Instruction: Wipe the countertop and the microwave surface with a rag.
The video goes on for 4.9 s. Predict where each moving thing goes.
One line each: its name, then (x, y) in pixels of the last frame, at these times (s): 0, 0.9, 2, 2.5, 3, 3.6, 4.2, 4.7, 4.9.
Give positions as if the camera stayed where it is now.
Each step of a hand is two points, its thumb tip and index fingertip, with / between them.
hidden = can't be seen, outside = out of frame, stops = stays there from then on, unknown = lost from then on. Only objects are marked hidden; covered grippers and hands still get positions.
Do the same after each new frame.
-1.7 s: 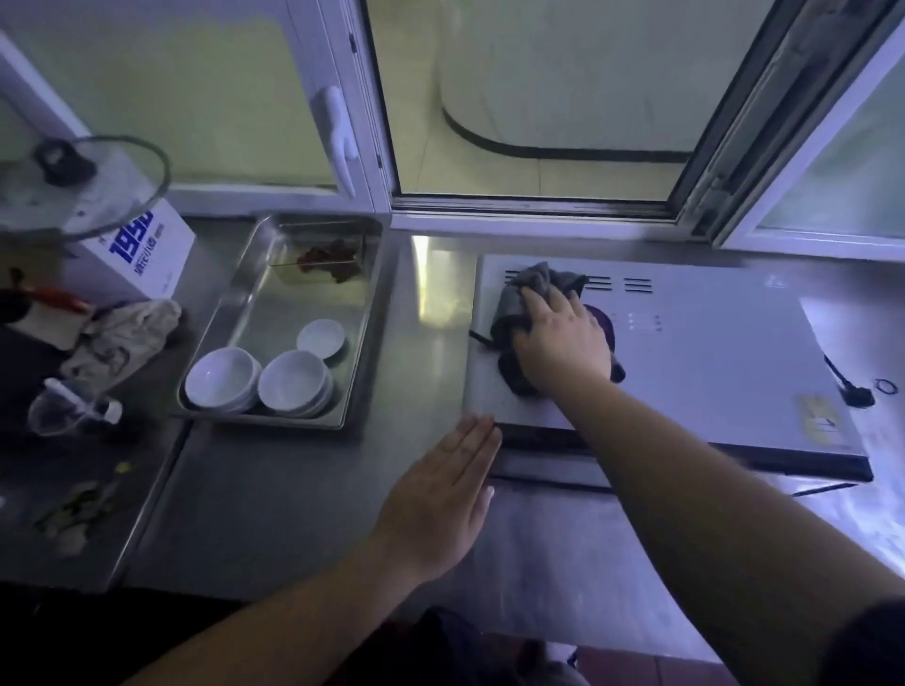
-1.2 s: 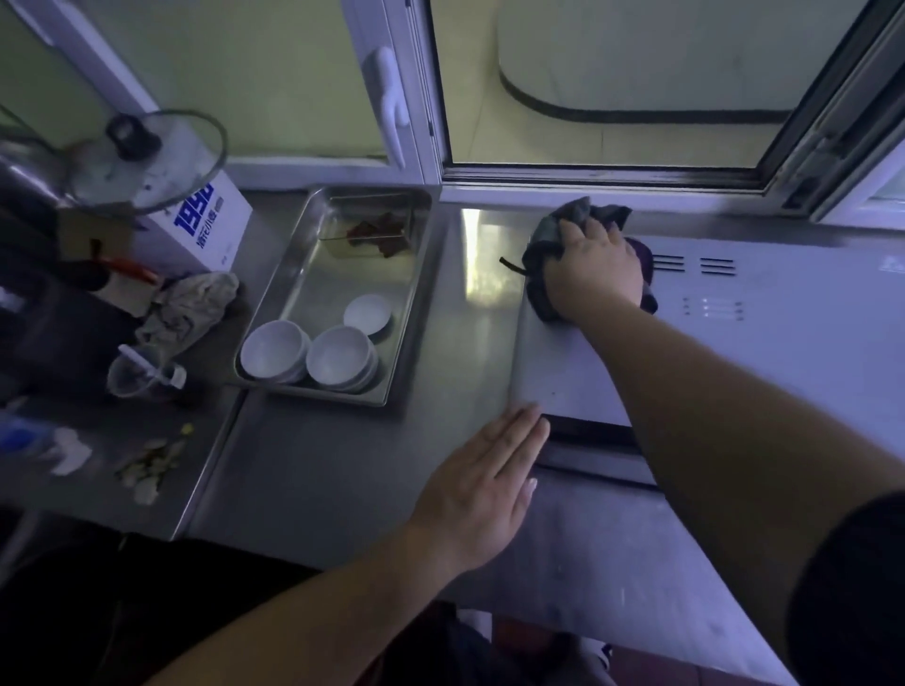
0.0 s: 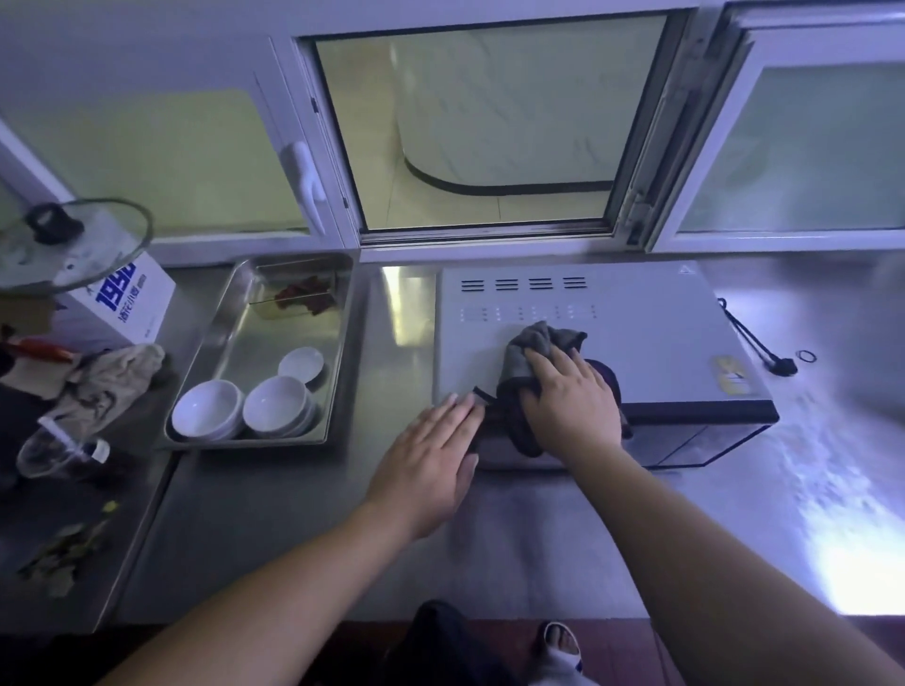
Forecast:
dark grey and purple rag: (549, 375) (711, 339) (532, 304) (667, 292) (645, 275) (464, 298) (669, 306) (720, 376) (738, 399)
left hand: (471, 451)/(473, 408) (518, 431)/(512, 384) (516, 433)/(511, 386) (540, 391)/(533, 355) (543, 383)/(533, 346) (536, 388)/(528, 350) (532, 387)/(527, 354) (547, 384)/(535, 343) (544, 382)/(536, 341)
right hand: (526, 387)/(530, 354) (697, 334)/(705, 318) (521, 315)/(512, 287) (654, 295)/(655, 274) (628, 268)/(638, 258) (454, 308)/(439, 284) (650, 313)/(651, 292) (704, 383)/(708, 355) (719, 409)/(732, 388)

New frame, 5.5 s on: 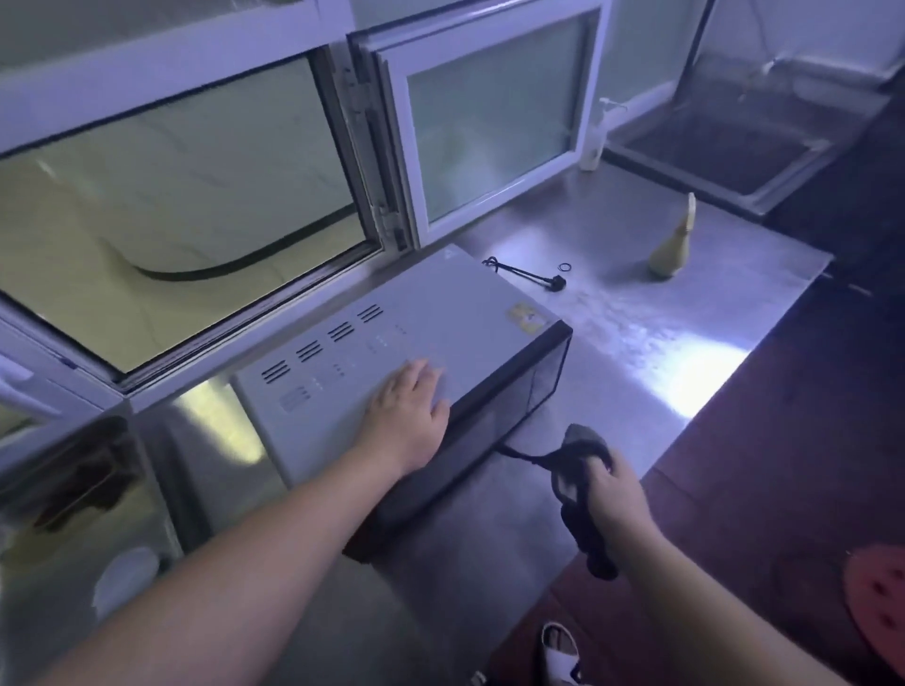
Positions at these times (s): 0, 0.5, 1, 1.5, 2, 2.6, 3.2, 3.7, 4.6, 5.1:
dark grey and purple rag: (580, 481) (584, 464) (547, 423) (550, 401) (554, 345) (543, 404) (533, 379) (520, 432) (506, 396) (497, 451)
left hand: (443, 397)/(435, 366) (500, 368)/(506, 333) (500, 370)/(505, 336) (497, 373)/(506, 336) (496, 375)/(503, 335) (499, 373)/(508, 337) (496, 370)/(506, 337) (494, 370)/(506, 337) (450, 382)/(463, 355) (432, 399)/(450, 363)
right hand: (596, 459)/(579, 446) (595, 453)/(589, 451) (559, 404)/(558, 403) (556, 396)/(552, 387) (546, 344)/(568, 328) (535, 409)/(545, 401) (535, 380)/(542, 373) (519, 427)/(521, 428) (492, 405)/(519, 394) (499, 441)/(500, 444)

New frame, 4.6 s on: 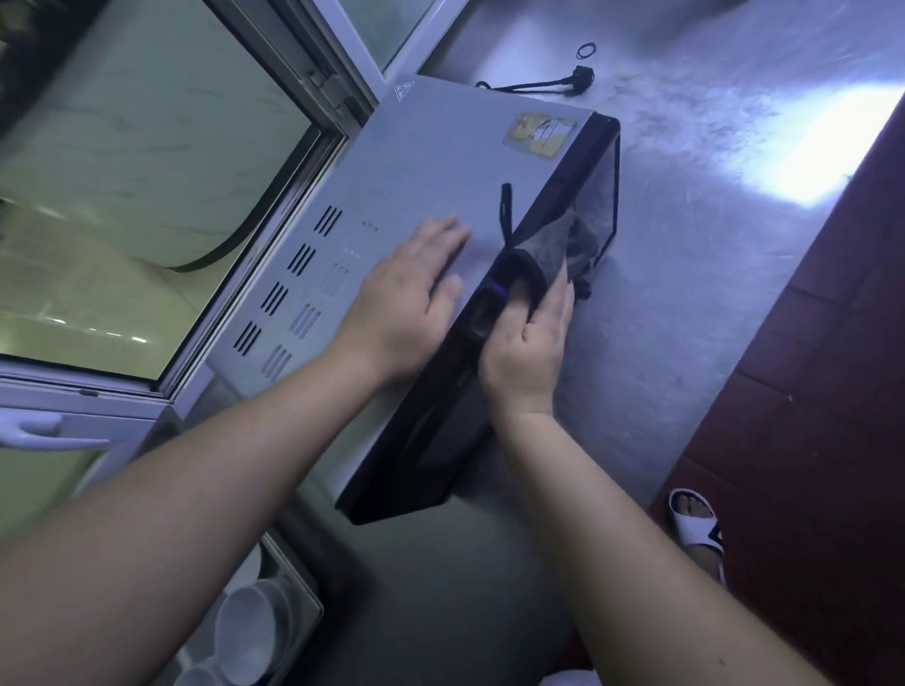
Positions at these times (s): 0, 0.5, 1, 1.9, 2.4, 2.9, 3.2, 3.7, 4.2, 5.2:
dark grey and purple rag: (540, 266) (554, 339) (520, 322) (491, 369) (495, 405) (487, 422) (479, 448) (401, 486) (456, 490) (585, 292)
left hand: (450, 276)/(460, 229) (434, 308)/(443, 249) stops
right hand: (522, 286)/(559, 256) (551, 328)/(558, 328) (489, 348)/(527, 328) (472, 384)/(496, 360) (490, 406)/(504, 381) (458, 451)/(489, 435) (474, 438)/(497, 423) (397, 480)/(428, 445) (466, 482)/(455, 481) unknown

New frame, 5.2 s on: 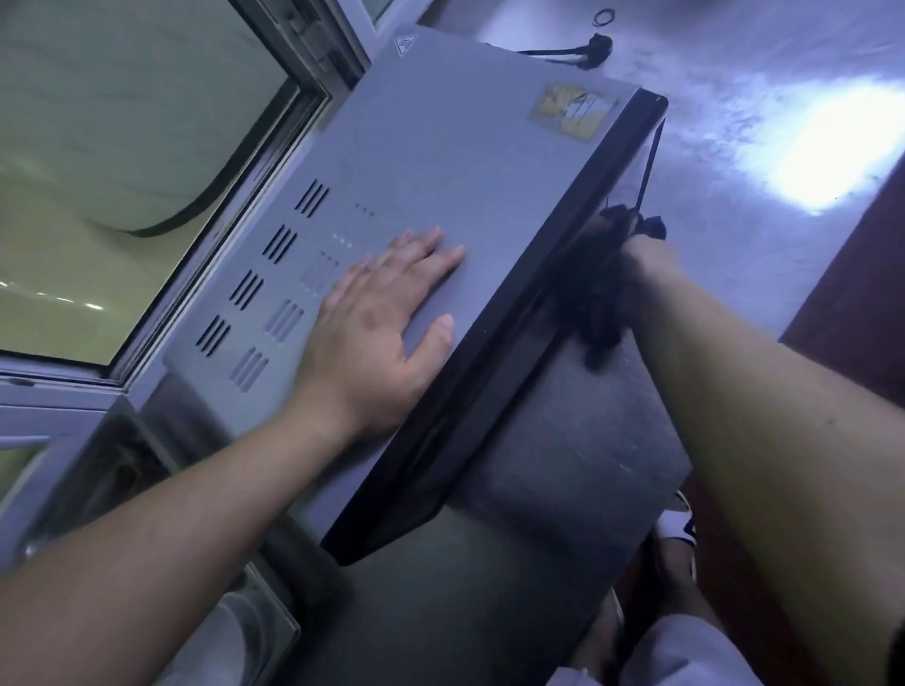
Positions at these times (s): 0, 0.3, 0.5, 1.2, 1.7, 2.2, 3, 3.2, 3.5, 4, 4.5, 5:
dark grey and purple rag: (599, 293) (642, 232) (620, 252) (453, 488) (569, 322) (621, 247) (555, 335) (538, 357) (639, 210) (538, 352) (380, 522) (512, 336)
left hand: (443, 315)/(452, 244) (442, 313)/(452, 244) (443, 312)/(453, 242) (441, 313)/(451, 245) (442, 316)/(453, 244) (441, 314)/(453, 244) (441, 314)/(453, 246) (441, 315)/(450, 244) (440, 313)/(453, 244) (442, 313)/(451, 242) (440, 312)/(453, 246) (426, 305)/(448, 243)

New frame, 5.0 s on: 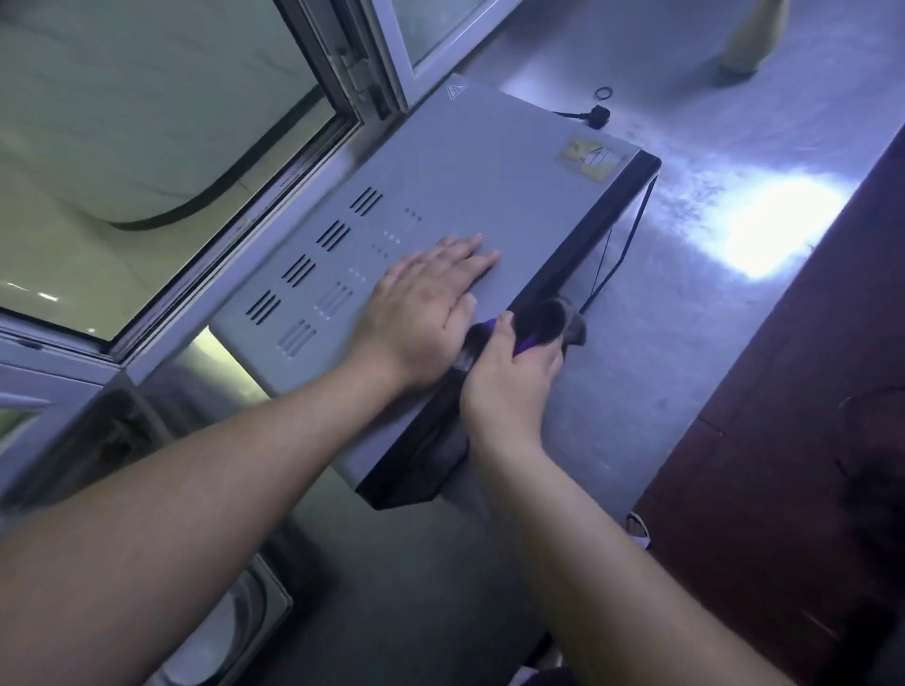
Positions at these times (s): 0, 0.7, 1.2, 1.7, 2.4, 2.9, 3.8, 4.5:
dark grey and purple rag: (530, 328) (619, 194) (665, 256) (735, 224) (721, 185) (692, 138) (519, 104) (569, 115)
left hand: (465, 294)/(486, 247) (464, 302)/(486, 253) (461, 306)/(483, 255) (484, 293)/(488, 246) (553, 193)/(525, 179) (537, 150)/(502, 137) (522, 127)/(481, 115) (518, 131)/(476, 120)
right hand: (510, 315)/(552, 317) (652, 155)/(661, 198) (663, 188)/(667, 225) (739, 142)/(715, 161) (706, 119)/(692, 157) (677, 90)/(659, 128) (522, 91)/(496, 90) (562, 109)/(552, 114)

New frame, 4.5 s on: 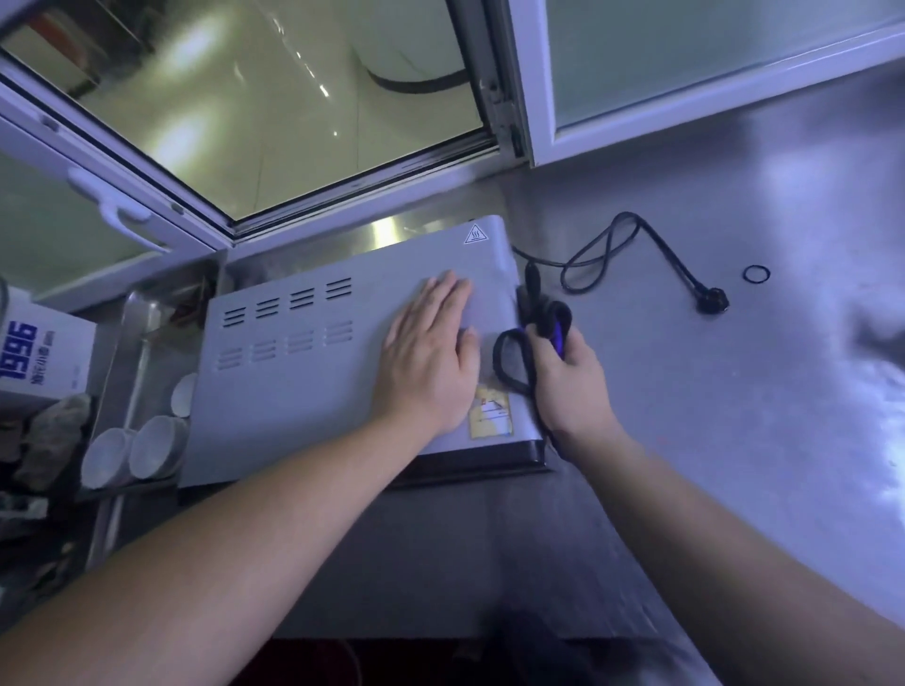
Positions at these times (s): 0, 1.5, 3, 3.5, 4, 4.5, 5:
dark grey and purple rag: (537, 339) (540, 323) (563, 410) (539, 294) (554, 349) (557, 364) (541, 299)
left hand: (465, 328)/(458, 282) (475, 304)/(469, 256) stops
right hand: (534, 329)/(522, 328) (534, 316)/(520, 320) (551, 405)/(542, 382) (530, 288)/(516, 280) (545, 348)/(536, 331) (547, 361)/(542, 350) (534, 292)/(520, 288)

